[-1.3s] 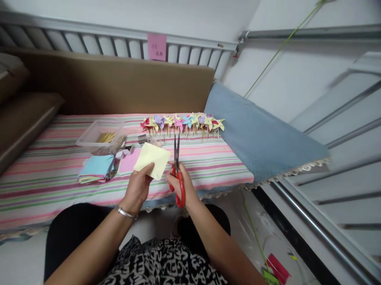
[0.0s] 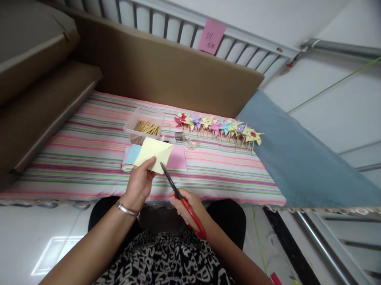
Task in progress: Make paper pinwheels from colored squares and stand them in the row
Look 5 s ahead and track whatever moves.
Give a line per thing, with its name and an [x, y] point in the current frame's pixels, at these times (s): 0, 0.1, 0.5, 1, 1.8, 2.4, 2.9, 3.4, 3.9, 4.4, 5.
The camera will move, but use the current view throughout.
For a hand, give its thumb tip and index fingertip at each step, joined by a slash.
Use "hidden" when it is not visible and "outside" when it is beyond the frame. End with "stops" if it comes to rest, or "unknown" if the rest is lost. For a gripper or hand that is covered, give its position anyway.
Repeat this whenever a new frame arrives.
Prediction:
yellow paper square: [154, 156] [155, 158] [174, 169] [183, 180] [189, 188] [184, 185] [221, 226] [220, 214] [195, 201] [199, 203] [202, 205]
red-handled scissors: [178, 195] [179, 198] [202, 216] [207, 230] [211, 238] [234, 231] [259, 223] [255, 224] [238, 279] [231, 270] [232, 269]
left hand: [157, 157]/[154, 155] [158, 160]/[156, 157] [178, 172]/[173, 166] [187, 184]/[182, 175] [194, 192]/[188, 182] [191, 190]/[182, 177] [226, 235]/[219, 216] [225, 226]/[215, 208] [202, 212]/[190, 192] [204, 213]/[196, 196] [208, 214]/[198, 197]
right hand: [170, 200]/[169, 199] [172, 202]/[171, 201] [194, 221]/[191, 216] [198, 237]/[196, 232] [201, 246]/[198, 238] unknown

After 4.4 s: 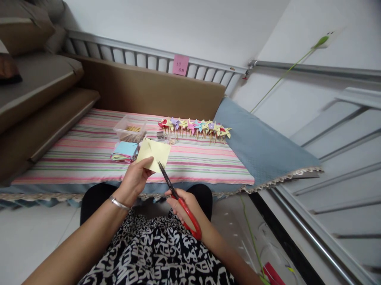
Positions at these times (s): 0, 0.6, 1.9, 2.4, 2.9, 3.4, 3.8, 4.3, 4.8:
yellow paper square: [154, 155] [155, 156] [145, 150] [167, 176] [165, 167] [153, 160] stops
red-handled scissors: [174, 194] [176, 193] [181, 200] [190, 166] [187, 167] [182, 190] [178, 194] stops
left hand: [155, 158]/[153, 153] [157, 159]/[154, 154] [145, 152]/[144, 148] [165, 176]/[168, 167] [168, 169]/[169, 164] [156, 161]/[155, 156] stops
right hand: [166, 198]/[165, 194] [166, 197]/[165, 193] [177, 207]/[172, 197] [179, 173]/[181, 162] [176, 170]/[180, 161] [176, 189]/[172, 187] [171, 196]/[170, 197] [169, 198]/[168, 196] [169, 198]/[169, 199]

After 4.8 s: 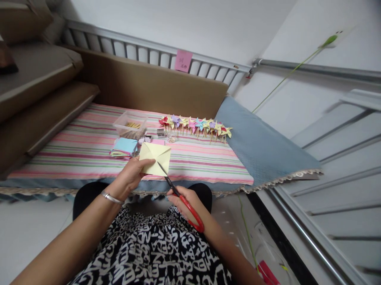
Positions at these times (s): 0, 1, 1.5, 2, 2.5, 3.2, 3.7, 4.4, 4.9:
yellow paper square: [155, 158] [155, 161] [163, 173] [160, 162] [152, 159] stops
red-handled scissors: [177, 192] [181, 174] [184, 165] [183, 166] [179, 192] stops
left hand: [157, 162]/[157, 155] [155, 163]/[155, 159] [164, 172]/[166, 168] [162, 163]/[162, 157] [155, 159]/[153, 154] stops

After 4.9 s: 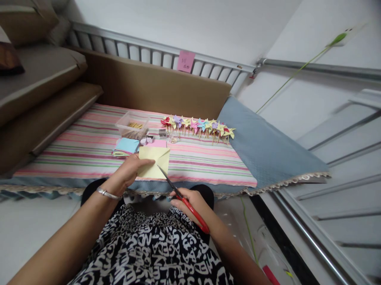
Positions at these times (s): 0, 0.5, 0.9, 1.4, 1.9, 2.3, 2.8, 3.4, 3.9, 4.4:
yellow paper square: [154, 162] [148, 159] [163, 176] [168, 166] [158, 163] [152, 158] [153, 160] [153, 161] [155, 162] [157, 162]
red-handled scissors: [179, 195] [187, 201] [197, 168] [190, 165] [185, 169] [180, 194] [180, 198] stops
left hand: [157, 162]/[157, 156] [151, 159]/[150, 154] [166, 176]/[167, 174] [163, 164]/[167, 161] [162, 163]/[159, 158] [156, 159]/[153, 154] [156, 160]/[155, 155] [158, 161]/[157, 156] [159, 163]/[157, 158] [162, 163]/[159, 159]
right hand: [172, 202]/[170, 197] [187, 209]/[178, 199] [185, 170]/[187, 160] [181, 167]/[183, 158] [175, 173]/[178, 163] [171, 200]/[169, 190] [173, 204]/[170, 199] [169, 202]/[168, 196] stops

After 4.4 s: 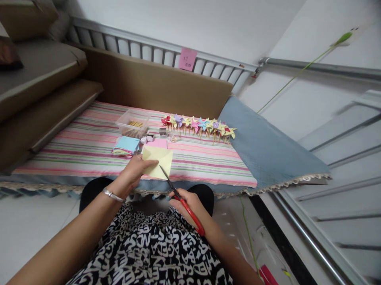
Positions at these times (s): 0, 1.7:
yellow paper square: [157, 162] [142, 152]
left hand: [162, 162]/[159, 158] [146, 152]/[143, 147]

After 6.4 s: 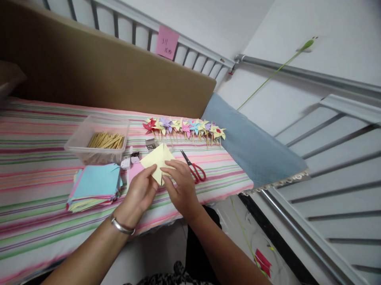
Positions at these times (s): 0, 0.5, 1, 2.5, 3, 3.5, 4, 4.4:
yellow paper square: [158, 163] [158, 168] [149, 170] [144, 172] [146, 173] [148, 171] [147, 171] [152, 177]
left hand: [157, 164]/[158, 157] [157, 172]/[157, 166] [146, 170]/[150, 162] [149, 173]/[147, 167] [153, 177]/[151, 171] [155, 176]/[155, 174] [155, 178]/[152, 169] [156, 179]/[154, 170]
right hand: [167, 177]/[160, 171] [167, 188]/[156, 183] [155, 190]/[150, 190] [152, 185]/[149, 188] [156, 178]/[155, 180] [158, 177]/[156, 179] [154, 179]/[153, 177] [171, 175]/[176, 164]

